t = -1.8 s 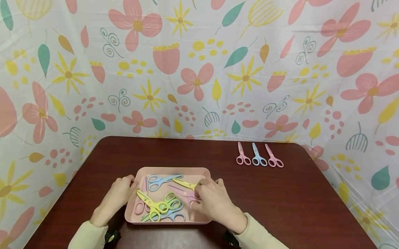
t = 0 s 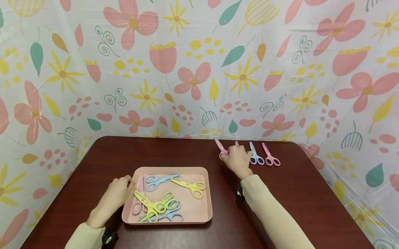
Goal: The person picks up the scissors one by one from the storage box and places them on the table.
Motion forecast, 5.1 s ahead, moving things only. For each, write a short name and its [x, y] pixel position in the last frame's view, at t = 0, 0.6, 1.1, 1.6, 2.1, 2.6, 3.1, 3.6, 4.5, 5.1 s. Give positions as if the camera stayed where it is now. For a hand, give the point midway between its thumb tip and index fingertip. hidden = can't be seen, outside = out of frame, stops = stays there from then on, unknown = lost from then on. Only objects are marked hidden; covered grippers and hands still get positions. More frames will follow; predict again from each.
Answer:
right hand: [232, 158] [233, 157] [231, 156] [231, 155] [230, 155] [222, 151] [201, 159] [196, 183] [204, 192] [205, 188]

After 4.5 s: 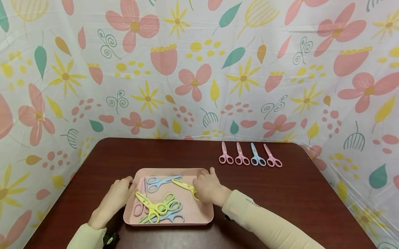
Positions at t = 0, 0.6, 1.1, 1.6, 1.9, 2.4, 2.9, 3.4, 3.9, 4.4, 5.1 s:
yellow scissors: [189, 187] [189, 187] [185, 176] [188, 164] [192, 158] [197, 153] [204, 152] stops
right hand: [205, 193] [206, 189] [202, 178] [205, 166] [209, 161] [211, 160] [216, 160] [217, 160] [217, 157] [214, 157] [213, 159]

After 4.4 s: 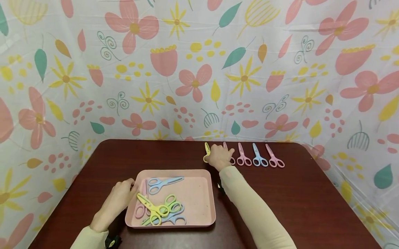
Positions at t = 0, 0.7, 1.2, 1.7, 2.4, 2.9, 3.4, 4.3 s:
right hand: [215, 158] [214, 159] [215, 159] [218, 153] [203, 153] [189, 165] [175, 188] [165, 215]

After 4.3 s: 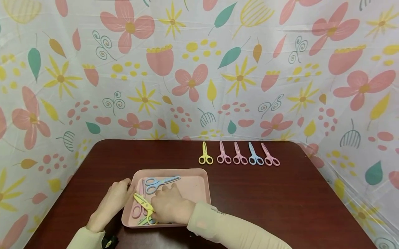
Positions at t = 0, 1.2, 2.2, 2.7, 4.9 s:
yellow scissors: [148, 206] [154, 199] [170, 160] [181, 147] [182, 159]
right hand: [163, 214] [169, 202] [181, 168] [189, 154] [189, 153]

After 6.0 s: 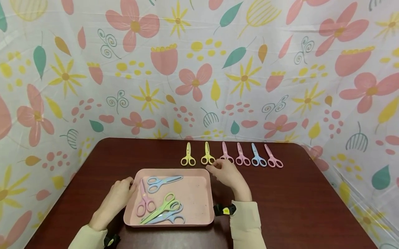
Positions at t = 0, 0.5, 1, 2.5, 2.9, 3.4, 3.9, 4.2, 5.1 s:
left hand: [143, 185] [142, 185] [143, 184] [141, 181] [138, 179] [151, 179] [161, 184] [160, 187] [159, 187]
right hand: [215, 169] [217, 179] [216, 183] stops

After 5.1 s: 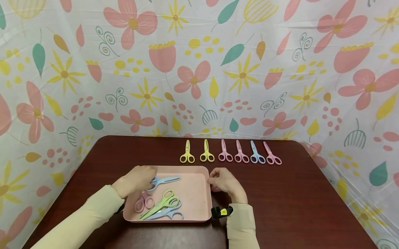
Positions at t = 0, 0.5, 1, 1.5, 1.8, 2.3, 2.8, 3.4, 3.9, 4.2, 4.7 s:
light blue scissors: [160, 181] [162, 181] [164, 179] [171, 170] [174, 163] [173, 153] [174, 151] [168, 149] [171, 150] stops
left hand: [158, 184] [158, 183] [159, 179] [164, 172] [169, 168] [170, 160] [174, 158] [172, 156] [176, 156] stops

